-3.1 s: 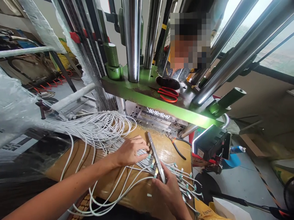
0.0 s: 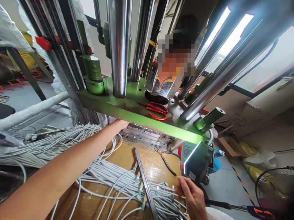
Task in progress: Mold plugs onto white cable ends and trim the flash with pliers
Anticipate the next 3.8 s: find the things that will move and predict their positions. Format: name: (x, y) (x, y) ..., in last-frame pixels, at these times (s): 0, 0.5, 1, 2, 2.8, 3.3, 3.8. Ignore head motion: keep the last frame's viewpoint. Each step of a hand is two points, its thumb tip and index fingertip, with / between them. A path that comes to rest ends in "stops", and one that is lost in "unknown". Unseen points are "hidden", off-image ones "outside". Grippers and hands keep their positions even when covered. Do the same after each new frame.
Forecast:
metal connector holder bar: (146, 183) (146, 183) (146, 183) (146, 183) (145, 173) (148, 131) (147, 131)
metal connector holder bar: hidden (145, 150) (146, 180) (157, 151) (156, 155) stops
small bunch of white cables: (124, 189) (124, 189) (124, 189) (124, 189) (127, 188) (140, 144) (139, 145)
white molded plug pieces: hidden (139, 162) (125, 198) hidden hidden hidden hidden
right hand: (182, 180)/(180, 180) (146, 153)/(139, 158) (136, 194)/(134, 209) outside/(189, 214) (151, 198)/(151, 174) (156, 131)/(157, 129) unknown

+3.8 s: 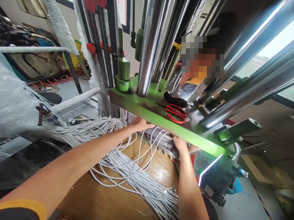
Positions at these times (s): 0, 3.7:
small bunch of white cables: (152, 143) (146, 149)
left hand: (154, 125)/(151, 121) outside

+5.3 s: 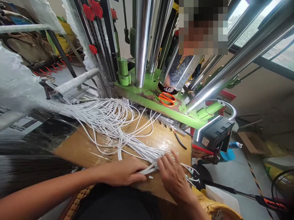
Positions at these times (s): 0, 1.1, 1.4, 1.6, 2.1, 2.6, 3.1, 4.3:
metal connector holder bar: (171, 127) (168, 124) (167, 135) (167, 138) (161, 145) stops
small bunch of white cables: (149, 169) (144, 153) (143, 155) (152, 174) (148, 165) (148, 165) (149, 162) (147, 154)
left hand: (147, 177)/(139, 181) (155, 159)/(153, 157) (154, 157)/(151, 160) (152, 176)/(163, 176) (151, 166)/(156, 163) (150, 163)/(159, 166) (155, 163)/(158, 165) (152, 153)/(152, 152)
right hand: (166, 162)/(162, 165) (179, 130)/(176, 128) (172, 145)/(170, 141) (171, 149)/(169, 149) (160, 161)/(162, 146) (159, 162)/(162, 147) (159, 162)/(161, 146) (155, 162)/(161, 147)

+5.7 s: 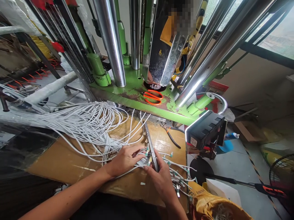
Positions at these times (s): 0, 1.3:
left hand: (144, 154)/(146, 151) (138, 146)/(147, 146)

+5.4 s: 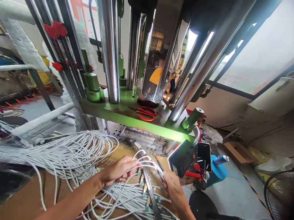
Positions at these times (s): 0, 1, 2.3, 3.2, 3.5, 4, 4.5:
metal connector holder bar: (152, 160) (154, 167) (159, 172) (157, 171) (156, 165) (152, 162) (152, 162)
small bunch of white cables: (142, 162) (142, 166) (142, 170) (140, 173) (142, 194) (141, 190) (140, 188)
left hand: (141, 161)/(141, 168) (142, 164)/(142, 172) (141, 169)/(142, 175) (142, 171)/(143, 177) (141, 190)/(143, 202) (140, 190)/(140, 204) (140, 187)/(140, 201)
right hand: (163, 171)/(161, 183) (168, 179)/(164, 190) (168, 181)/(167, 193) (168, 184)/(167, 197) (166, 182)/(164, 188) (150, 184)/(147, 181) (150, 184)/(147, 186)

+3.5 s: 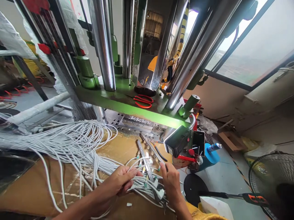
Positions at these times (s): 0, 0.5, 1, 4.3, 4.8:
right hand: (162, 164)/(160, 170) (148, 166)/(145, 163) (148, 165)/(145, 167) unknown

